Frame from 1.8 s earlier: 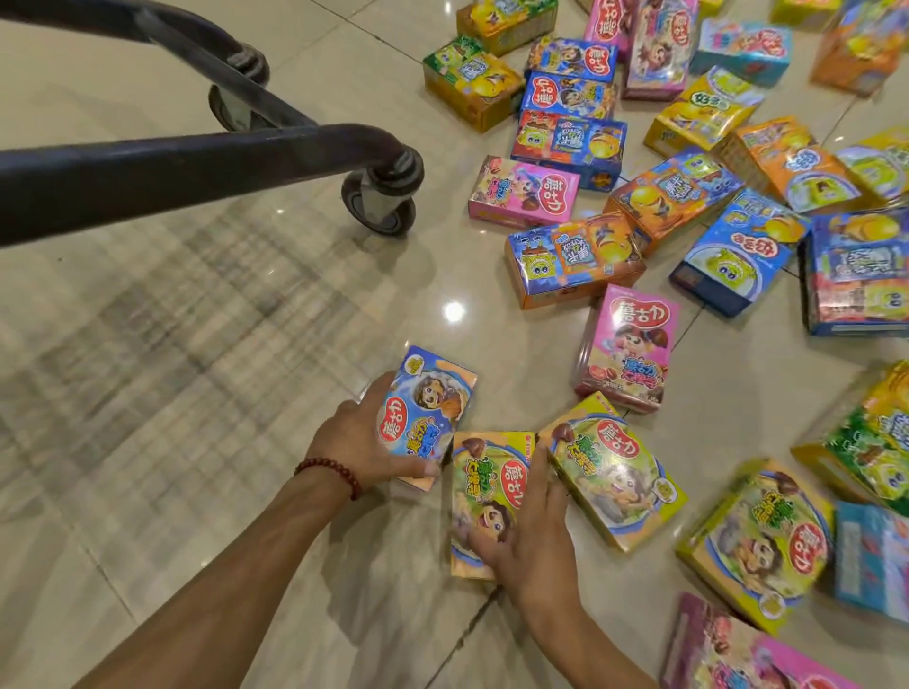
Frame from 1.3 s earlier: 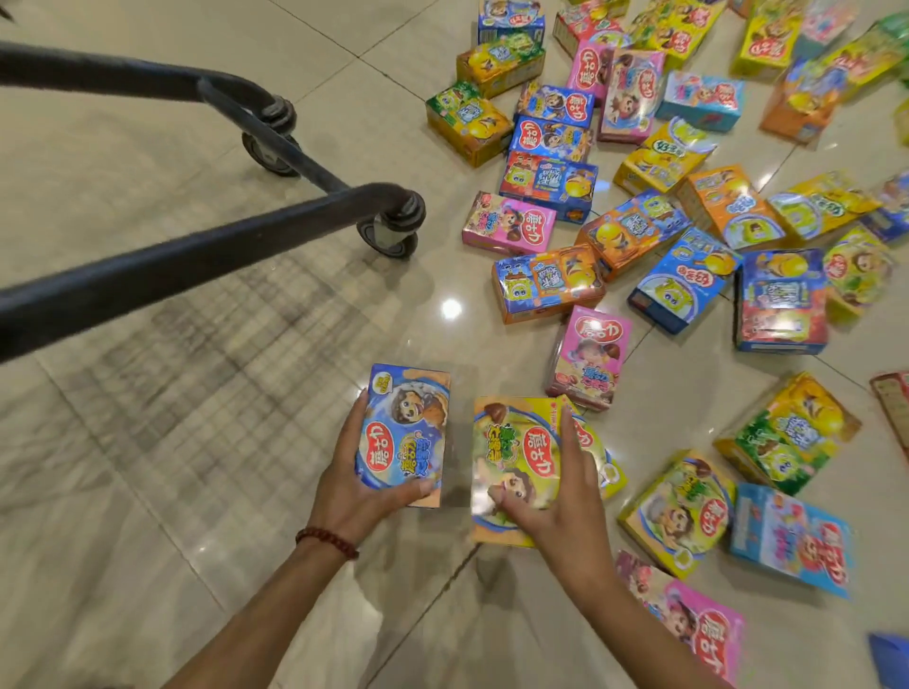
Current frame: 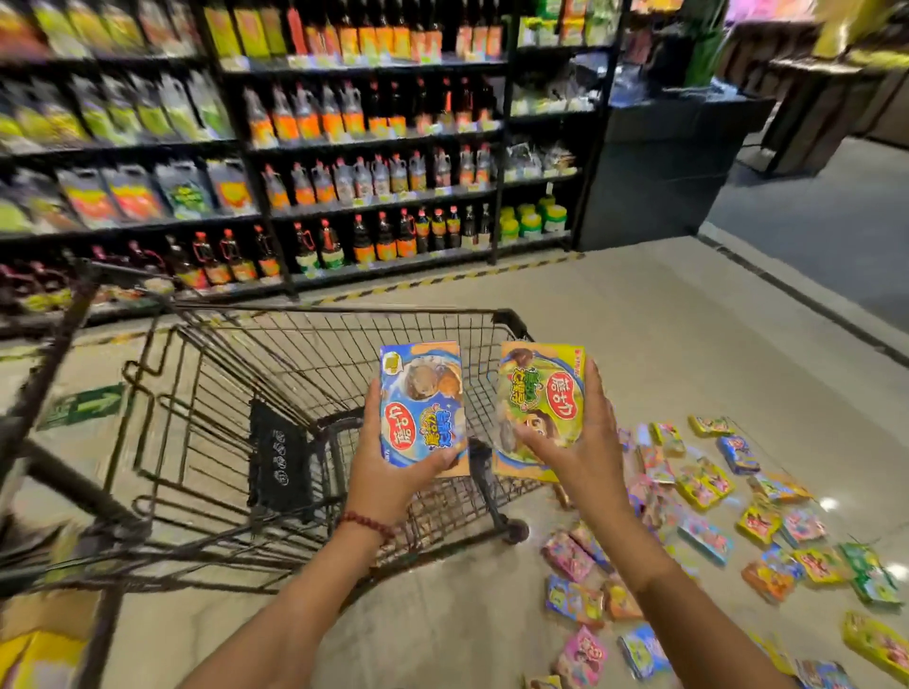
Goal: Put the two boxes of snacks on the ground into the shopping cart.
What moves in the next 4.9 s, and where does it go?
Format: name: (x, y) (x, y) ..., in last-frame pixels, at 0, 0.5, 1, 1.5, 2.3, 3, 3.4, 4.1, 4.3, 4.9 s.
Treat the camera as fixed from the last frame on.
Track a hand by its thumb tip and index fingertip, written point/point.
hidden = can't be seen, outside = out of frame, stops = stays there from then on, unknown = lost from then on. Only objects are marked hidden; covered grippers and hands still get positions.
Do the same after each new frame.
blue mushroom-chocolate snack box: (423, 408) (303, 348) (330, 398) (346, 420) (344, 419) (346, 426) stops
yellow mushroom-chocolate snack box: (541, 409) (380, 334) (379, 384) (385, 416) (378, 417) (386, 427) stops
left hand: (453, 456)/(392, 380) (330, 380)/(284, 335) (352, 416)/(318, 393) (365, 430)/(339, 415) (353, 421)/(325, 409) (444, 278)/(439, 243) (615, 346)/(609, 313) (581, 619)/(576, 585) (550, 628)/(563, 590) (564, 623)/(578, 583)
right hand: (510, 426)/(583, 355) (371, 349)/(406, 297) (369, 388)/(394, 357) (374, 420)/(392, 393) (379, 415)/(390, 389) (495, 286)/(514, 269) (697, 376)/(726, 347) (663, 672)/(692, 669) (614, 676)/(647, 674) (556, 650)/(601, 662)

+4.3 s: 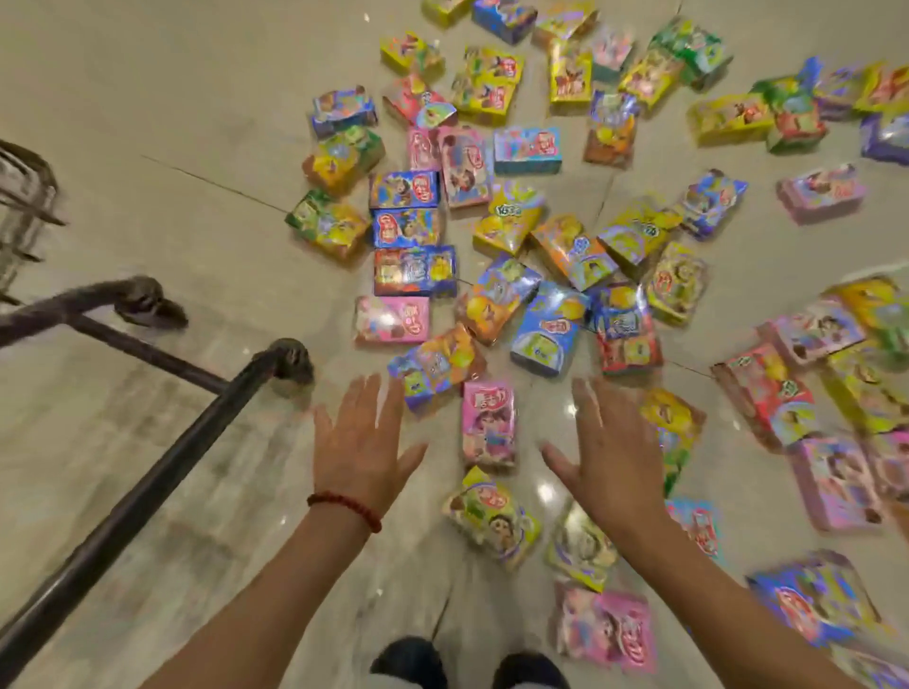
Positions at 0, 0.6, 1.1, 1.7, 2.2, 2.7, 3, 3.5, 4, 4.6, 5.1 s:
orange and blue snack box: (436, 367) (441, 374) (435, 396) (385, 330) hidden hidden hidden hidden outside outside hidden
pink mushroom-chocolate snack box: (489, 422) (486, 419) (490, 419) (620, 352) hidden hidden hidden hidden hidden outside outside
left hand: (415, 463)/(393, 394) (446, 407)/(432, 343) (455, 424)/(416, 362) (445, 437)/(310, 245) unknown
right hand: (541, 440)/(579, 390) (459, 443)/(513, 401) (478, 430)/(521, 385) (572, 400)/(698, 224) unknown

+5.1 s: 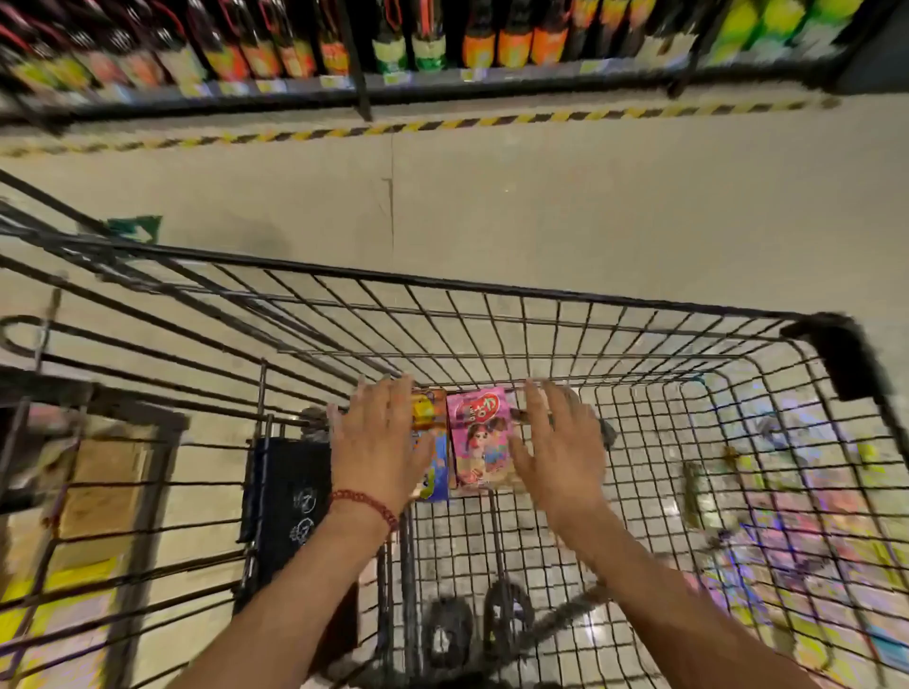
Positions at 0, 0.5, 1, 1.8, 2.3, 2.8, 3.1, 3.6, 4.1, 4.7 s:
orange and blue snack box: (765, 684) (765, 684) (765, 684) (765, 684) (765, 684) outside outside outside hidden hidden
left hand: (436, 424)/(403, 366) (820, 395)/(834, 230) unknown
right hand: (507, 435)/(532, 382) outside unknown

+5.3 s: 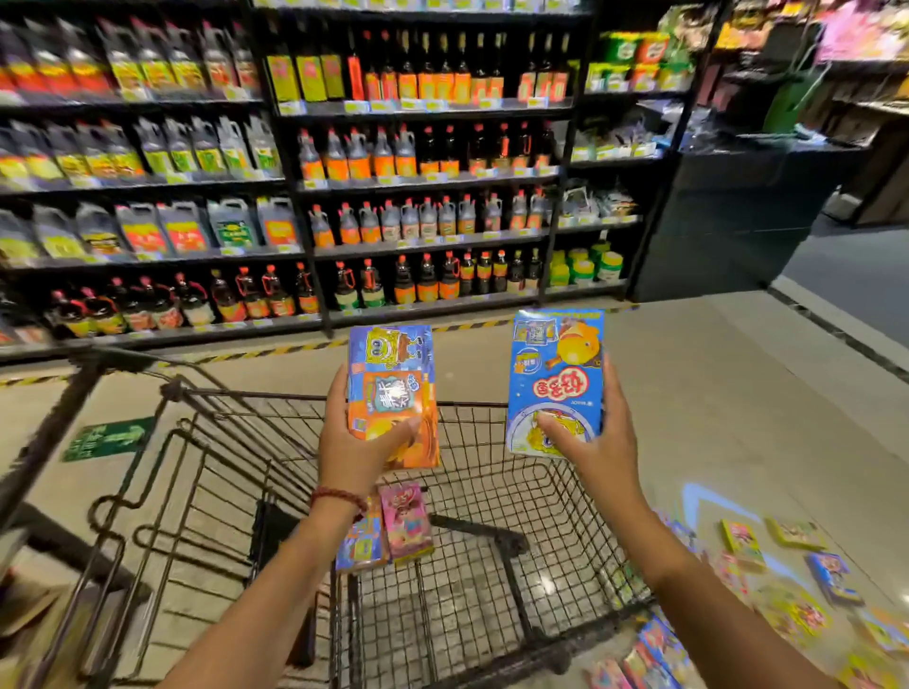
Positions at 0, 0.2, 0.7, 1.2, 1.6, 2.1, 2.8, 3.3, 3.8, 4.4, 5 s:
orange and blue snack box: (392, 395) (333, 379) (306, 413) (342, 482) (353, 501) (356, 508) (361, 527) stops
blue fish-cracker snack box: (555, 382) (468, 359) (399, 385) (396, 471) (402, 503) stops
left hand: (413, 426)/(360, 367) (360, 411)/(311, 360) (331, 442)/(286, 403) (363, 501)/(320, 482) (372, 519)/(337, 496) (374, 518)/(338, 506) (448, 376)/(440, 345) (742, 397)/(758, 340) (874, 571)/(856, 529) outside/(664, 652) outside/(612, 641)
right hand: (541, 420)/(598, 353) (452, 390)/(502, 331) (388, 411)/(425, 362) (391, 498)/(418, 453) (399, 526)/(420, 485) (397, 522)/(420, 485) (502, 389)/(521, 359) (844, 420)/(883, 395) outside outside outside/(679, 683)

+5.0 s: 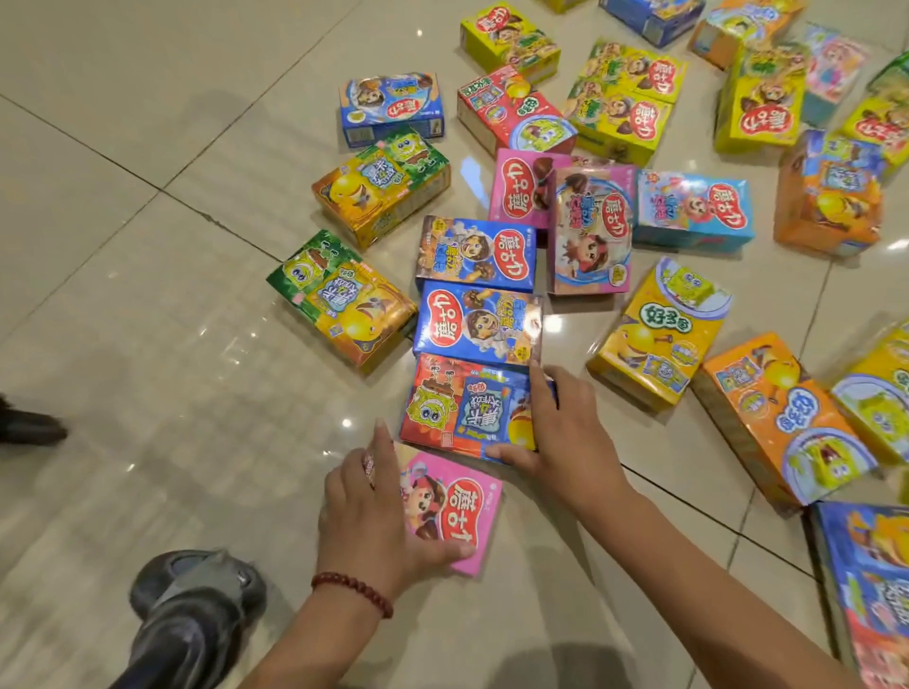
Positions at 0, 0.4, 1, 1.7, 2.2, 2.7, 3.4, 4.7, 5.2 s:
pink mushroom-chocolate snack box: (438, 509) (429, 516) (456, 572) hidden hidden hidden hidden hidden hidden
red and blue snack box: (476, 408) (480, 431) (565, 527) hidden hidden hidden hidden hidden hidden
left hand: (474, 537)/(369, 413) (458, 532)/(368, 467) (463, 531)/(423, 482) unknown
right hand: (480, 443)/(534, 363) (477, 469)/(529, 389) (545, 560)/(574, 467) unknown

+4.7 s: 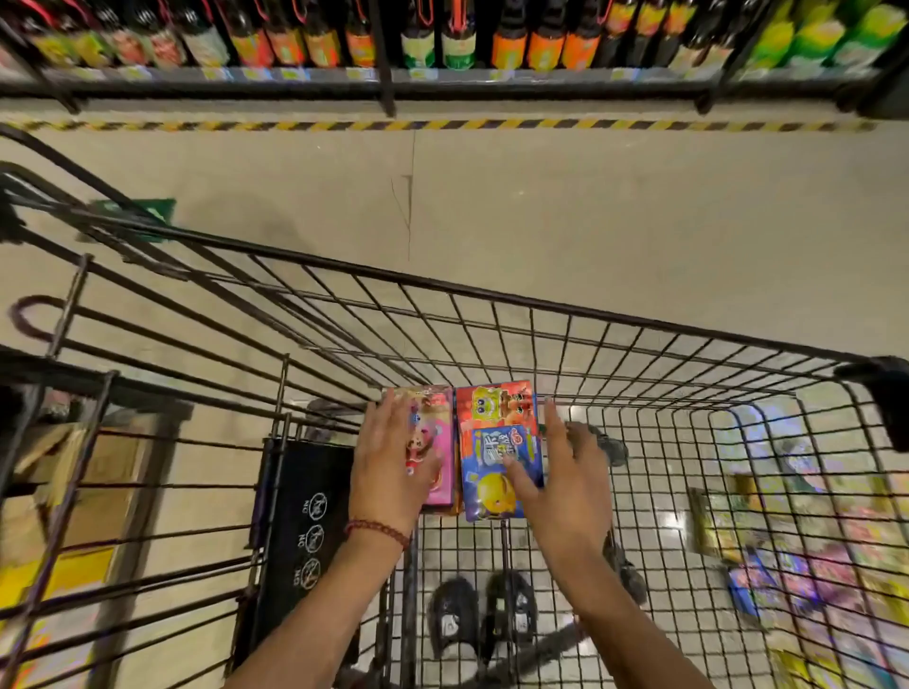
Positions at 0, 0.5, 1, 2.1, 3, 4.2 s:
pink mushroom-chocolate snack box: (422, 445) (405, 420) stops
red and blue snack box: (498, 448) (531, 502) stops
left hand: (436, 445)/(406, 385) (862, 425)/(847, 317) outside outside outside unknown
right hand: (505, 454)/(544, 400) outside unknown

